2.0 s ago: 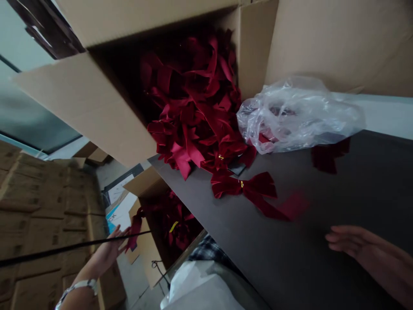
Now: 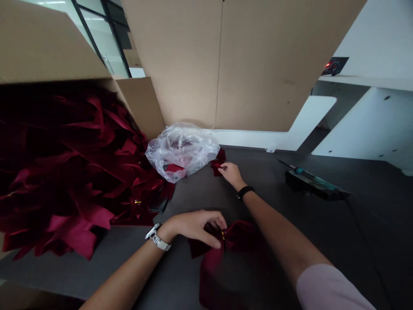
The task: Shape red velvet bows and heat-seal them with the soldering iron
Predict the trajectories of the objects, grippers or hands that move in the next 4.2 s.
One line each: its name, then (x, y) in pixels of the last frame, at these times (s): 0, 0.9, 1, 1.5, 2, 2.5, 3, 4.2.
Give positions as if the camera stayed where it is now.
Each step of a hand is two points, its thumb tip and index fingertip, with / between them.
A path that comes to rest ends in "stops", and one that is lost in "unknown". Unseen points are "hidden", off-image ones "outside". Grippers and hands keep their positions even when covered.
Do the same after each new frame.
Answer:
red velvet bow: (223, 236) (232, 238) stops
small red velvet strip: (217, 168) (224, 203) (225, 205) (227, 213) (228, 209) (227, 209) (226, 212) (235, 202)
left hand: (219, 241)/(226, 232) (224, 205)/(224, 197) (226, 212)/(223, 211) (228, 206)/(227, 216) (227, 207)/(224, 211) (225, 204)/(220, 207) (223, 205)/(220, 209) (232, 211)/(232, 219)
right hand: (219, 170)/(218, 169) (232, 203)/(236, 207) (230, 207)/(231, 205) (231, 209)/(228, 208) (230, 205)/(230, 206) (229, 208)/(227, 205) (227, 211)/(232, 216) (230, 202)/(233, 209)

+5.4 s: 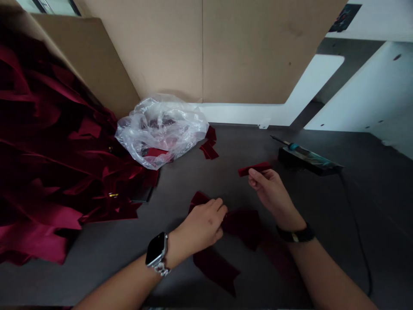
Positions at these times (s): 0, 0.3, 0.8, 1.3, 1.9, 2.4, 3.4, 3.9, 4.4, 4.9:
red velvet bow: (225, 222) (213, 186) (222, 191) (220, 189) (218, 189) (219, 190) (219, 190) (220, 191) (217, 191) (221, 188)
small red velvet strip: (256, 169) (270, 173) (232, 187) (230, 187) (227, 184) (225, 186) (222, 186) stops
left hand: (219, 226)/(229, 216) (218, 192)/(221, 191) (223, 199)/(221, 196) (226, 197)/(223, 189) (223, 193)/(218, 192) (222, 192)/(216, 193) (218, 189)/(212, 191) (218, 190)/(215, 186) (216, 186)/(208, 186) (221, 193)/(218, 186)
right hand: (248, 170)/(252, 177) (265, 169)/(262, 179) (228, 192)/(229, 192) (224, 192)/(225, 193) (224, 188)/(223, 185) (227, 188)/(233, 191) (227, 189)/(231, 190) (227, 190)/(227, 187) (224, 192)/(234, 196) (223, 189)/(231, 196)

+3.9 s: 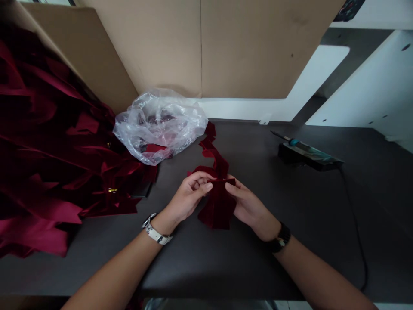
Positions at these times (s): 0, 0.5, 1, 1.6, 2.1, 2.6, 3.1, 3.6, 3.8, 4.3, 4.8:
red velvet bow: (217, 186) (215, 187) (219, 183) (219, 184) (218, 182) (222, 197) (241, 211) (214, 202) (218, 197) (216, 202) (216, 201)
small red velvet strip: (220, 182) (220, 184) (220, 183) (219, 182) (218, 179) (222, 198) hidden hidden hidden hidden hidden
left hand: (216, 185)/(213, 181) (214, 182)/(206, 181) (219, 188)/(216, 181) (221, 187)/(215, 181) (216, 184)/(216, 178) (215, 201)/(222, 197) (203, 175)/(213, 184) (204, 207)/(182, 248) (215, 202)/(201, 206) (221, 197)/(218, 198) (217, 199)/(214, 203)
right hand: (225, 185)/(225, 183) (221, 187)/(232, 191) (221, 185)/(229, 191) (220, 185)/(224, 190) (224, 182)/(228, 186) (226, 205)/(223, 189) (227, 214)/(221, 209) (220, 201)/(218, 200) (221, 197)/(225, 197) (218, 199)/(220, 203) (219, 197)/(221, 202)

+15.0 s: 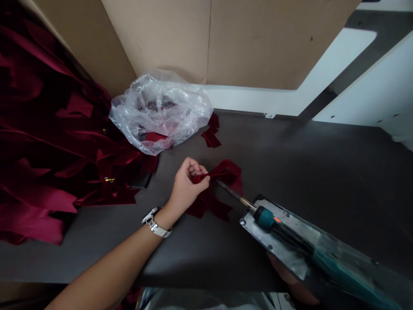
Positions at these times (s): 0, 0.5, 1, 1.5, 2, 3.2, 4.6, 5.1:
red velvet bow: (212, 183) (212, 184) (213, 183) (215, 183) (214, 182) (215, 182) outside hidden
teal soldering iron with feeder body: hidden hidden (347, 192) (321, 156) (310, 151) (307, 154) (307, 154) hidden
left hand: (209, 178)/(198, 172) (211, 180)/(200, 175) (211, 189)/(216, 191) (209, 196)/(217, 192) (210, 193)/(214, 193) (208, 187)/(215, 188) outside outside

